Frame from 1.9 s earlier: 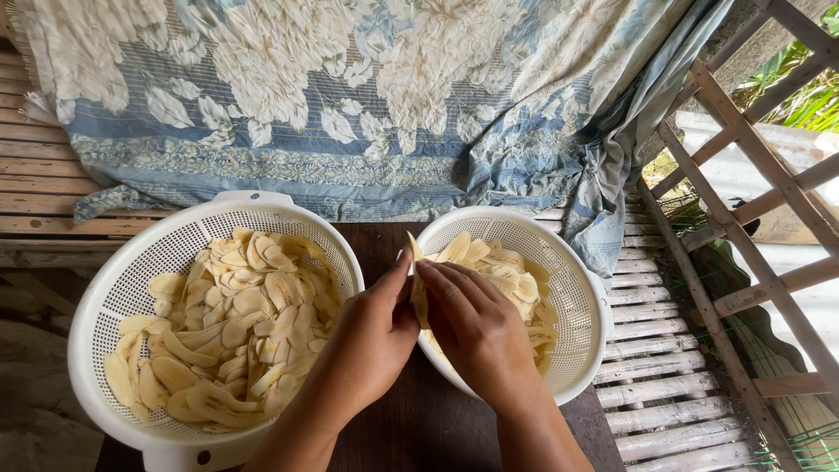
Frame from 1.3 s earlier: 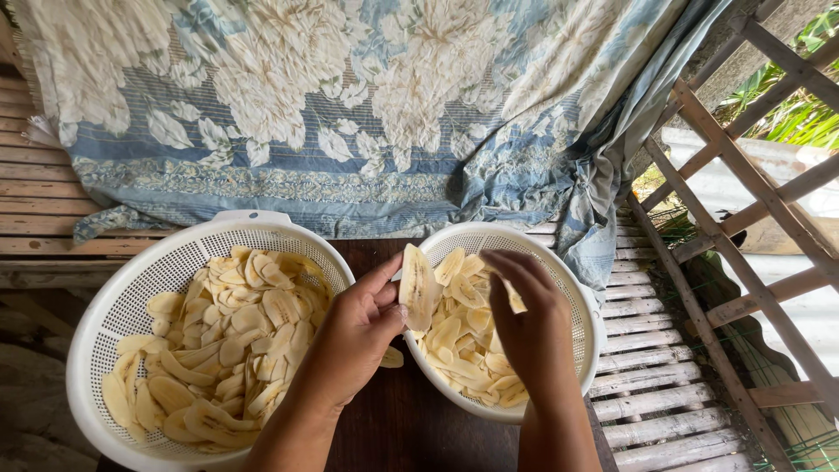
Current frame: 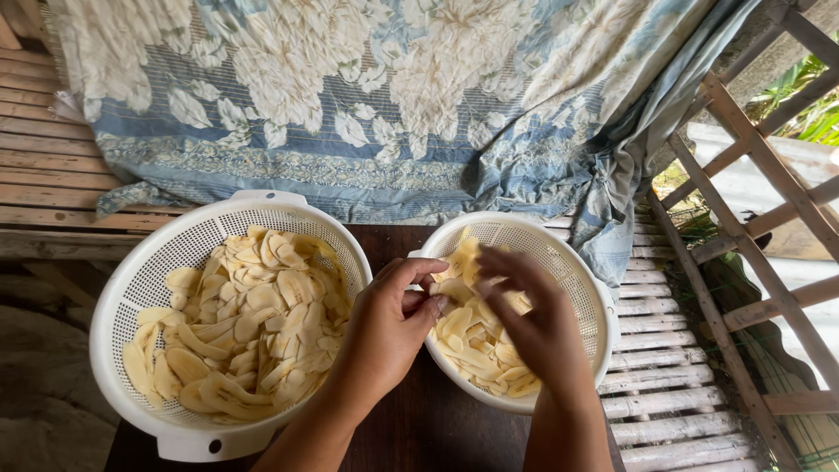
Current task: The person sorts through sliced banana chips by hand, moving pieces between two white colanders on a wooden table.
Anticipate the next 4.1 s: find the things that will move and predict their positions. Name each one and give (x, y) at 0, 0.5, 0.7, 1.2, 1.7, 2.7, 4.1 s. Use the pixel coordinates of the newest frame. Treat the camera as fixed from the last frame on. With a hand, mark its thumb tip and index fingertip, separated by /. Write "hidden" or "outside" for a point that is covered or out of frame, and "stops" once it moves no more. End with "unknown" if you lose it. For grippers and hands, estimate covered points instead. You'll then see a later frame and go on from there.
bunch of banana slices: hidden hidden hidden (245, 335) (253, 244) (459, 242) (447, 252)
left hand: (443, 302)/(444, 270) (226, 306)/(226, 304) (218, 346)/(208, 326) (241, 348)/(249, 321) (259, 261)/(263, 254) (466, 271)/(465, 254) (443, 270)/(448, 237)
right hand: (481, 288)/(480, 252) (523, 261)/(513, 248) (521, 265)/(513, 251) (519, 266)/(511, 250) (488, 286)/(480, 267) (479, 278)/(485, 251) (487, 279)/(476, 262)

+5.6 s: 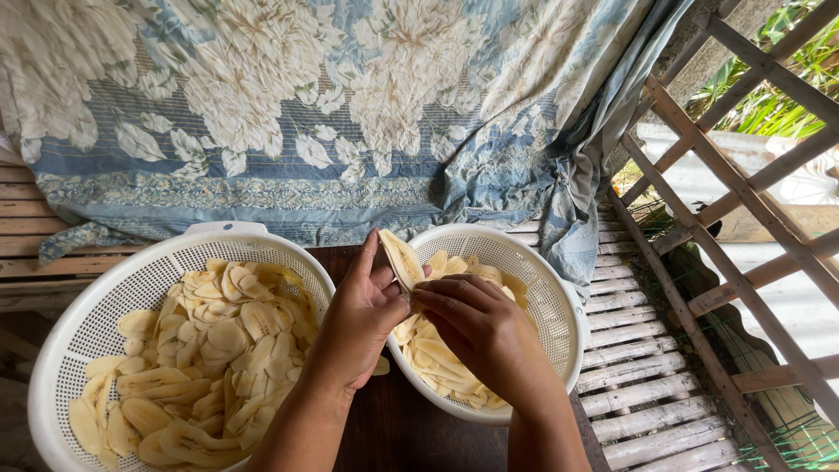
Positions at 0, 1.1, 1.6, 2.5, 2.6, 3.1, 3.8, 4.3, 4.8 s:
bunch of banana slices: (402, 262) (398, 266) (422, 266) (453, 298) (444, 293) hidden hidden hidden hidden
fanned bunch of long banana slices: (157, 384) (157, 384) (157, 384) (157, 384) (157, 384) (157, 384) (179, 397) (187, 413) (285, 253)
left hand: (407, 295)/(372, 234) (392, 289)/(361, 232) (419, 303)/(387, 232) (432, 338)/(430, 261) (410, 336)/(403, 262) (161, 400)/(156, 374) (145, 433)/(160, 387) (158, 444)/(174, 411) (292, 272)/(311, 253)
right hand: (426, 316)/(417, 290) (494, 264)/(490, 249) (456, 288)/(444, 276) (485, 268)/(483, 238) (485, 271)/(482, 250) (510, 256)/(507, 247) (497, 266)/(494, 249) (491, 269)/(485, 252) (464, 286)/(455, 273)

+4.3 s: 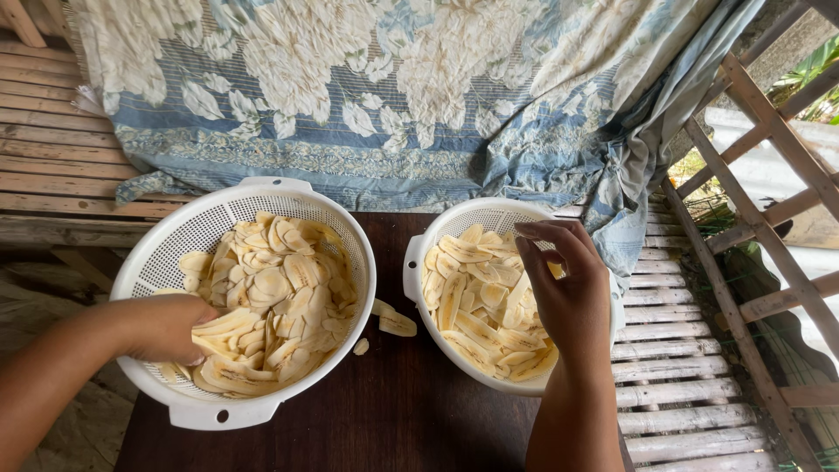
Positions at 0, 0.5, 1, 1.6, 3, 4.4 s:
fanned bunch of long banana slices: (223, 333) (316, 188) (465, 215) (436, 229) (479, 240) (419, 218)
left hand: (200, 365)/(215, 340) (327, 222)/(347, 207) (468, 246)/(482, 232) (472, 272)/(479, 255) (466, 284)/(464, 274) (434, 251)/(436, 219)
right hand: (522, 242)/(518, 224) (491, 255)/(483, 241) (491, 256)/(500, 223) (472, 266)/(477, 230) (478, 262)/(490, 228) (450, 273)/(449, 248)

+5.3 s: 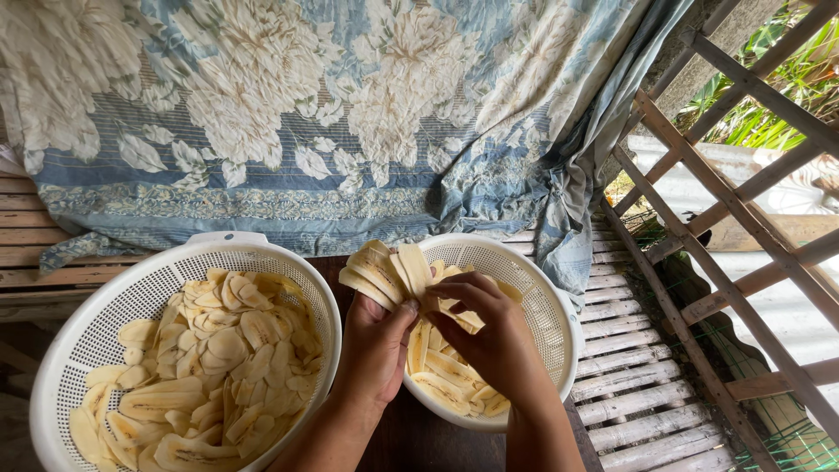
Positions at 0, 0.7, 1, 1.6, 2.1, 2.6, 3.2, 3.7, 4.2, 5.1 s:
fanned bunch of long banana slices: (387, 274) (395, 280) (389, 276) (397, 280) (388, 277) (389, 280) (404, 285) (379, 272) (369, 271) (392, 279)
left hand: (411, 301)/(403, 267) (416, 309)/(407, 269) (418, 301)/(410, 270) (416, 316)/(417, 268) (422, 307)/(415, 285) (425, 307)/(418, 280) (423, 302)/(429, 281) (396, 286)/(405, 273) (391, 282)/(398, 268) (419, 297)/(423, 281)
right hand: (433, 318)/(432, 289) (502, 269)/(503, 254) (447, 316)/(435, 296) (494, 272)/(497, 246) (430, 322)/(418, 294) (435, 318)/(420, 287) (502, 270)/(497, 254) (455, 299)/(451, 283) (469, 294)/(467, 271) (490, 287)/(482, 282)

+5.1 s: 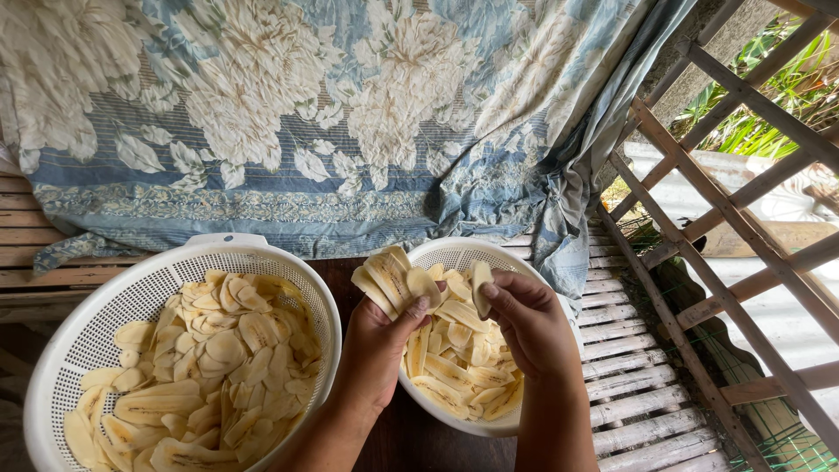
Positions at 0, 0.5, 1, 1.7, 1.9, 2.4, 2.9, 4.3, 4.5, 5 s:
fanned bunch of long banana slices: (395, 282) (398, 281) (398, 281) (396, 281) (398, 282) (404, 284) (411, 286) (406, 275) (411, 275) (474, 357)
left hand: (422, 300)/(426, 284) (436, 307)/(432, 283) (433, 309)/(427, 283) (432, 305)/(427, 284) (437, 307)/(430, 287) (446, 313)/(438, 293) (416, 296)/(443, 278) (426, 299)/(424, 266) (435, 306)/(429, 266) (465, 386)/(492, 337)
right hand: (492, 290)/(485, 286) (461, 314)/(464, 304) (463, 316)/(461, 306) (458, 304)/(456, 277) (456, 307)/(453, 286) (522, 282)/(522, 271) (509, 286)/(511, 270) (455, 304)/(449, 282) (452, 312)/(444, 288) (551, 270)/(548, 258)

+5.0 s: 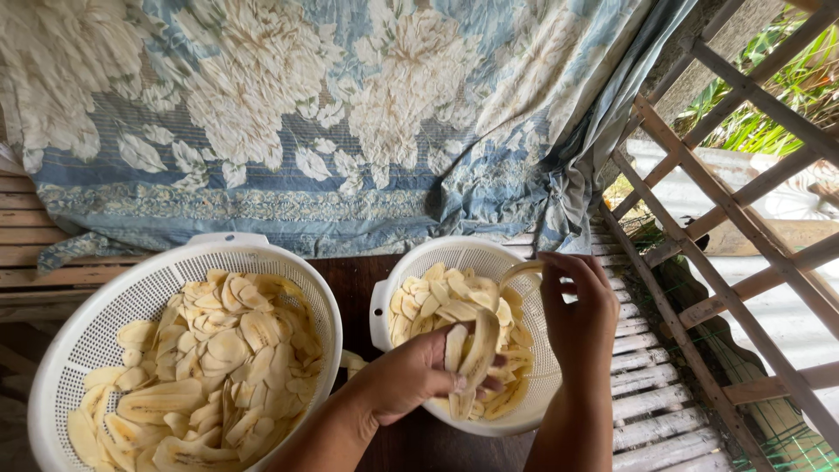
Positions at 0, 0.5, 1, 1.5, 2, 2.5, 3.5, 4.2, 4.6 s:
fanned bunch of long banana slices: (472, 354) (455, 335) (410, 301) (440, 310) hidden hidden hidden hidden hidden
stack of long banana slices: (161, 400) (161, 400) (161, 400) (161, 400) (166, 387) (169, 393) (386, 270) (427, 263) (427, 268)
left hand: (462, 383)/(490, 334) (461, 349)/(472, 297) (393, 281)/(428, 269) (438, 316)/(434, 262) (164, 393)/(166, 362) (132, 412)/(145, 390) (360, 279)/(384, 272) (421, 300)/(435, 272) (433, 300)/(438, 274)
right hand: (549, 266)/(545, 254) (482, 295)/(481, 267) (536, 284)/(531, 279) (470, 324)/(466, 298) (509, 311)/(513, 282) (504, 314)/(505, 284) (454, 337)/(446, 305) (442, 323)/(434, 294) (448, 322)/(438, 300)

